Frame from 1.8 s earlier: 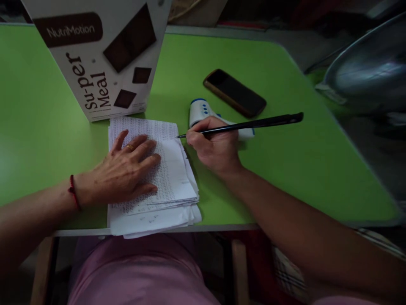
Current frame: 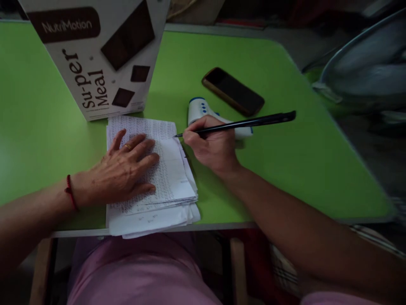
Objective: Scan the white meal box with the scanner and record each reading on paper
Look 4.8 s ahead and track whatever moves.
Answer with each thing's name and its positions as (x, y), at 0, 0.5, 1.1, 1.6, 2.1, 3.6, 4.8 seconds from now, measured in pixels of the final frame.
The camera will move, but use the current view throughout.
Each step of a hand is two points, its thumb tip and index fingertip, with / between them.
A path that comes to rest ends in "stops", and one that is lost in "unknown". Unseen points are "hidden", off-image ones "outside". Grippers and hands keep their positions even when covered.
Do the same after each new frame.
left hand: (153, 185)/(155, 163) (152, 185)/(155, 162) (152, 185)/(154, 162) (153, 185)/(155, 163) (153, 186)/(155, 162) (152, 188)/(155, 162) (151, 212)/(156, 159)

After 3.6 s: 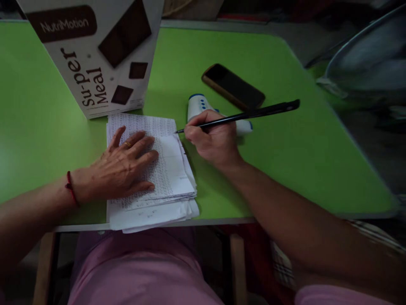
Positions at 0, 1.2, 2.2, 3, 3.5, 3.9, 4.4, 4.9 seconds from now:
black pen: (235, 118) (234, 118) (256, 122) (178, 119) (150, 163) stops
white Super Meal box: (105, 51) (105, 51) (105, 51) (105, 51) (111, 42) (115, 38) (150, 77) (150, 75)
white and blue handheld scanner: (204, 108) (204, 108) (204, 108) (204, 108) (204, 108) (211, 100) (168, 139) (165, 137)
left hand: (152, 184)/(155, 159) (151, 208)/(156, 156) (151, 207)/(157, 160) (158, 207)/(153, 177) unknown
right hand: (182, 127)/(186, 132) (183, 126)/(187, 131) (187, 125)/(193, 126) (177, 146)/(173, 142) (189, 141)/(190, 129) (196, 126)/(208, 112) (164, 158)/(157, 152) (158, 156)/(158, 155)

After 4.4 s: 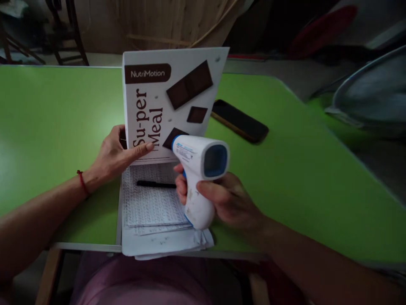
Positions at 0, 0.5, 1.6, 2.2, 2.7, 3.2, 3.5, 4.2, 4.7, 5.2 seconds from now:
black pen: (165, 186) (165, 186) (165, 186) (165, 186) (165, 186) (165, 186) (179, 163) (234, 162) stops
white Super Meal box: (168, 106) (169, 105) (170, 105) (168, 106) (145, 97) stops
white and blue handheld scanner: (199, 171) (194, 168) (193, 170) (194, 169) (214, 144) (217, 141) stops
left hand: (157, 148)/(139, 132) (157, 150)/(143, 135) (156, 150)/(142, 134) (151, 142)/(140, 132) (130, 132)/(124, 118) (127, 120)/(103, 86) (173, 191)/(169, 177) (172, 217)/(169, 180) (170, 215)/(169, 180) (168, 213)/(168, 180)
right hand: (186, 183)/(177, 176) (179, 180)/(178, 179) (178, 181)/(173, 174) (180, 182)/(184, 186) (210, 157)/(206, 145) (193, 181)/(188, 177) (190, 173)/(193, 175) (185, 159)/(188, 162) (184, 160)/(187, 164) (187, 161)/(187, 165)

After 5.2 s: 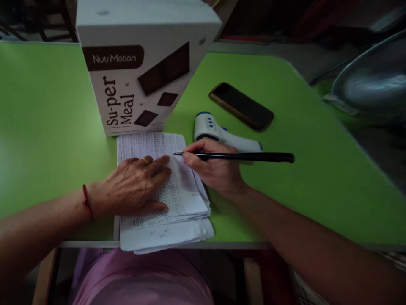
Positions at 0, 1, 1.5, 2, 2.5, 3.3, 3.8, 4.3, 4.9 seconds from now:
black pen: (232, 156) (234, 156) (234, 157) (238, 155) (240, 154) (236, 155) (224, 167) (162, 171) (162, 171)
white Super Meal box: (141, 81) (141, 81) (141, 81) (141, 81) (141, 81) (141, 81) (141, 81) (138, 86) (158, 72)
white and blue handheld scanner: (216, 132) (216, 132) (216, 132) (216, 132) (216, 132) (216, 132) (216, 132) (216, 132) (289, 141)
left hand: (165, 207)/(165, 173) (165, 205)/(165, 173) (164, 205)/(165, 174) (162, 205)/(163, 174) (163, 205)/(164, 175) (163, 205)/(164, 175) (165, 170)/(166, 156) (126, 125)/(114, 97) (143, 123)/(137, 116)
right hand: (184, 154)/(184, 157) (186, 152)/(186, 157) (186, 153)/(188, 156) (190, 152)/(190, 155) (190, 153)/(191, 156) (188, 152)/(189, 156) (199, 145)/(194, 146) (198, 151)/(187, 142) (229, 168)/(238, 139)

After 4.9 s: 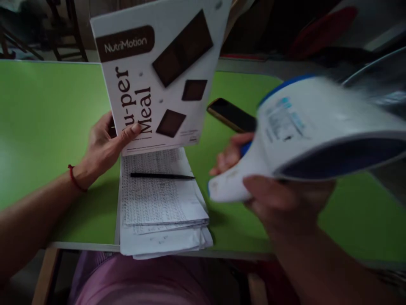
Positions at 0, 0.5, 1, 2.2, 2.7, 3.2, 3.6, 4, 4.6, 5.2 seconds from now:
black pen: (163, 176) (163, 176) (163, 176) (163, 176) (163, 176) (163, 176) (185, 134) (244, 157) (237, 158) (242, 157)
white Super Meal box: (159, 83) (164, 100) (165, 100) (168, 102) (136, 88) stops
white and blue handheld scanner: (279, 146) (191, 165) (188, 163) (206, 151) (210, 142) (207, 136) stops
left hand: (143, 128)/(139, 122) (149, 144)/(140, 129) (149, 145)/(140, 132) (148, 147)/(139, 128) (122, 128)/(114, 108) (122, 121)/(90, 77) (170, 200)/(169, 170) (163, 207)/(165, 172) stops
right hand: (226, 173)/(234, 145) (176, 180)/(170, 170) (171, 180)/(171, 174) (189, 170)/(194, 172) (206, 154)/(208, 148) (186, 173)/(179, 169) (192, 159)/(194, 159) (192, 157)/(196, 159) stops

